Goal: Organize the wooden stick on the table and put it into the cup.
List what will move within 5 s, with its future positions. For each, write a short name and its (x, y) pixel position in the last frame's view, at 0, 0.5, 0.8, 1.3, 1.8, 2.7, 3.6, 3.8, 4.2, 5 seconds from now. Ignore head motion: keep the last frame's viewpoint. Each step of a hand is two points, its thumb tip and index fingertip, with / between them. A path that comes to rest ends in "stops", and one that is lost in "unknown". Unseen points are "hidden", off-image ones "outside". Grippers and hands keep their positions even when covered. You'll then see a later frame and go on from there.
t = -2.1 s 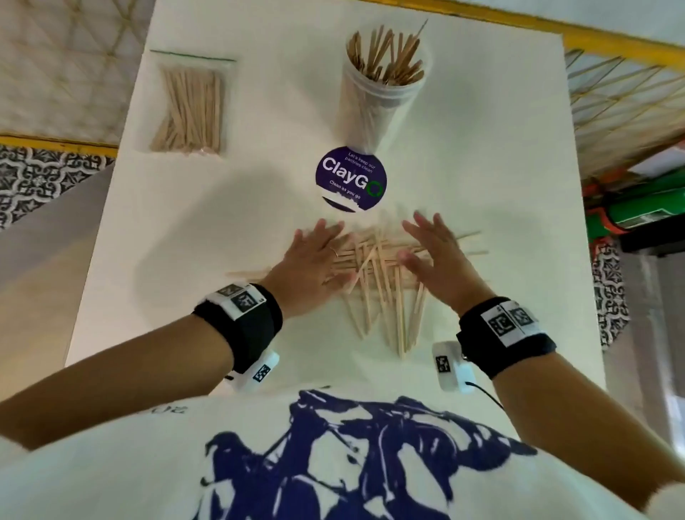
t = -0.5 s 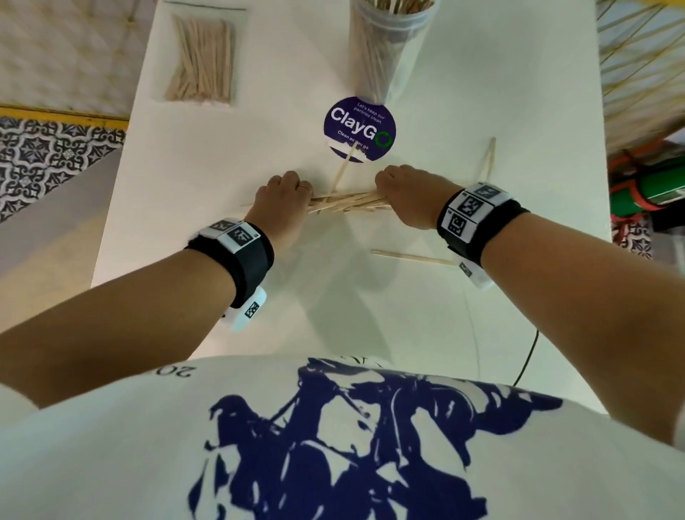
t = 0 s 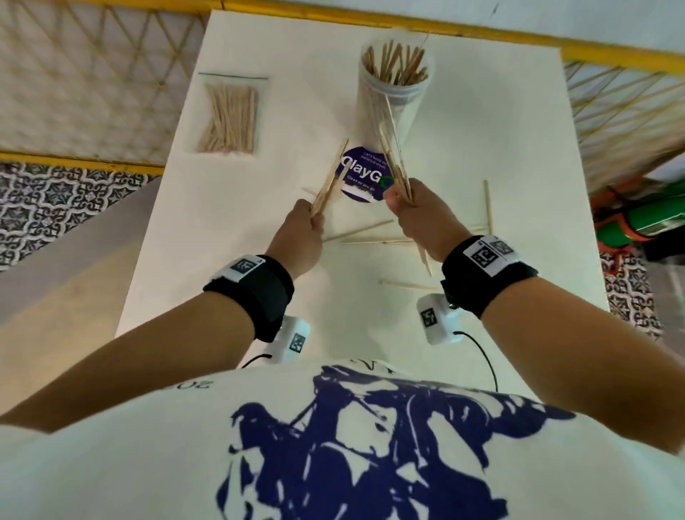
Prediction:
bunch of wooden sticks: (399, 182) (397, 185) (421, 153) (417, 116) (375, 156) hidden hidden hidden hidden hidden
small bunch of wooden sticks: (383, 238) (383, 238) (383, 238) (383, 238) (383, 238) (383, 238) (413, 259) (402, 257) (384, 252) (385, 261)
left hand: (318, 214)/(315, 221) (377, 223)/(377, 221) (362, 196)/(337, 176) (399, 207)/(396, 203) (349, 177)/(372, 177) (372, 278)/(359, 211) (365, 267)/(346, 237) (325, 304)/(319, 284) (351, 287)/(350, 269) (373, 266)/(368, 245)
right hand: (386, 195)/(389, 203) (380, 174)/(374, 189) (392, 166)/(381, 168) (370, 125)/(383, 118) (344, 119)/(361, 125) (497, 141)/(494, 147) (448, 295)/(468, 234) (438, 299)/(449, 258) (416, 255)/(410, 242) (396, 262)/(392, 245)

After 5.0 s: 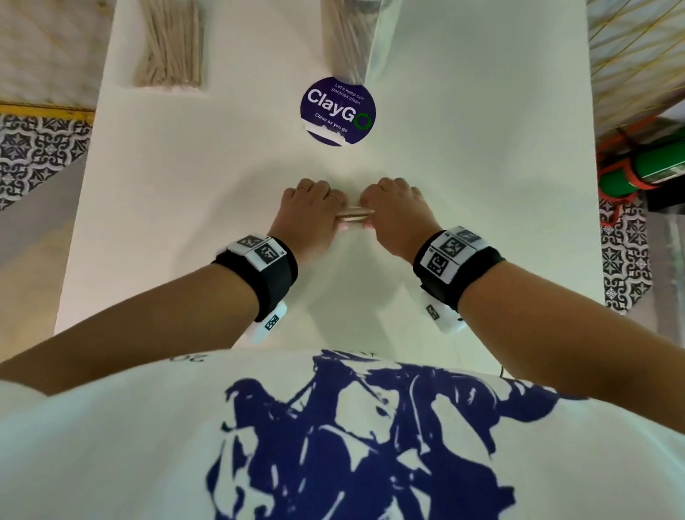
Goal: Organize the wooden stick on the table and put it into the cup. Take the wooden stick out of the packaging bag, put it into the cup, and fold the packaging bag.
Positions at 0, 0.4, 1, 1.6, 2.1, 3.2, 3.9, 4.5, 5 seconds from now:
small bunch of wooden sticks: (353, 214) (352, 224) outside (347, 32) outside hidden hidden hidden hidden
clear zip bag with green seal: (171, 40) (171, 40) (171, 40) (171, 40) (171, 40) (255, 165) (290, 187) outside outside
thick bundle of wooden sticks: (171, 43) (171, 43) (171, 43) (171, 43) (171, 43) (225, 164) (255, 190) outside (210, 20)
left hand: (344, 221)/(339, 197) (331, 221)/(337, 204) (301, 110)/(341, 124) (338, 102)/(346, 127) (288, 30)/(300, 41) (297, 191)/(291, 171) (332, 182)/(331, 189) (271, 100)/(303, 135) outside
right hand: (370, 215)/(367, 197) (361, 237)/(373, 227) outside outside outside (361, 155)/(351, 153) (341, 183)/(347, 202) outside (417, 10)/outside

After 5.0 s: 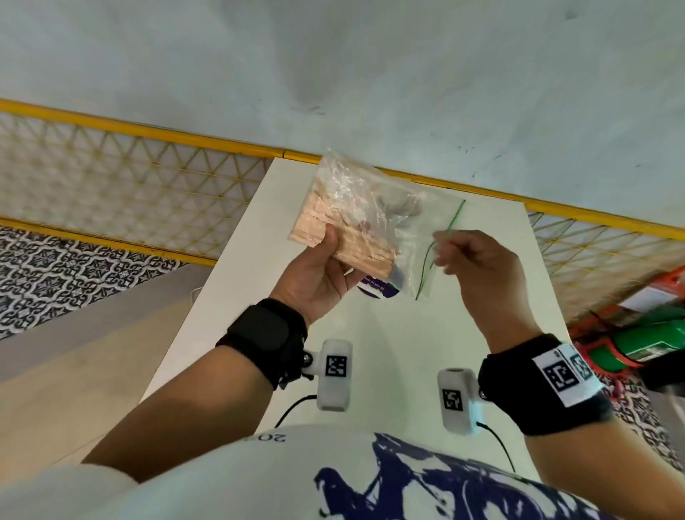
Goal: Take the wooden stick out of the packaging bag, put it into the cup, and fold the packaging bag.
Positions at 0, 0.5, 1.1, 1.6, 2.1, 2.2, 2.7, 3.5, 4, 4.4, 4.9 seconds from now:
clear zip bag with green seal: (375, 225) (358, 216) (358, 239) (304, 225) (294, 246) (293, 242) (341, 221) (293, 234) (313, 282) (325, 296) (329, 325)
thick bundle of wooden sticks: (345, 236) (341, 236) (369, 231) (417, 231) (399, 194) (396, 200) hidden hidden hidden hidden hidden
thin bundle of wooden sticks: hidden hidden (332, 251) (289, 251) (281, 264) (282, 261) (325, 243) (436, 165) (395, 208) hidden hidden
left hand: (335, 225)/(356, 222) (319, 216)/(334, 212) (353, 251)/(351, 249) (294, 241)/(290, 242) (284, 255)/(284, 255) (284, 251)/(283, 252) (327, 233)/(325, 231) (273, 242)/(271, 236) (262, 284)/(256, 259) (306, 315)/(302, 285) (313, 345)/(303, 309)
right hand: (447, 247)/(440, 244) (400, 254)/(389, 229) (374, 257)/(368, 252) (400, 239)/(407, 241) (393, 174)/(402, 168) (402, 169)/(405, 167) (373, 238)/(365, 234) (459, 165)/(447, 164) (395, 197)/(397, 202) (363, 278)/(377, 304) (360, 336)/(367, 339)

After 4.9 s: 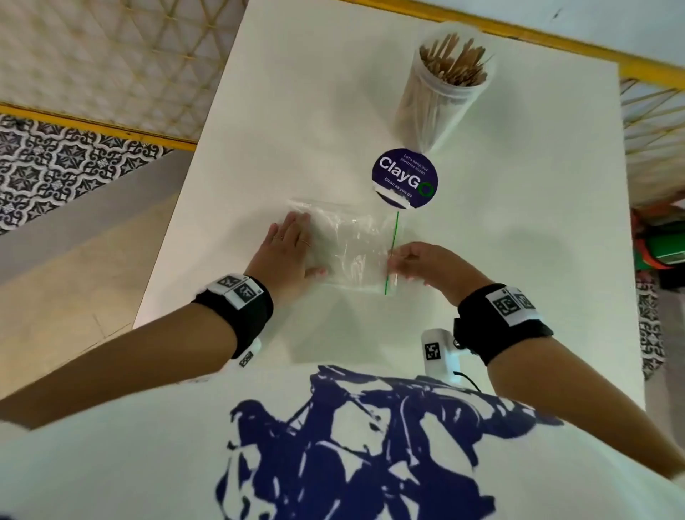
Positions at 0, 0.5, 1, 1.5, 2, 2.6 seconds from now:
clear zip bag with green seal: (342, 247) (347, 285) (350, 294) (350, 292) (352, 285) (291, 158)
left hand: (323, 267)/(309, 222) (347, 312)/(329, 267) (374, 290)/(365, 236) (378, 287)/(377, 234) (371, 277)/(367, 233) (282, 226)/(261, 190)
right hand: (382, 263)/(389, 262) (376, 272)/(396, 245) (374, 299)/(397, 256) (375, 294)/(393, 249) (378, 293)/(391, 247) (294, 223)/(303, 187)

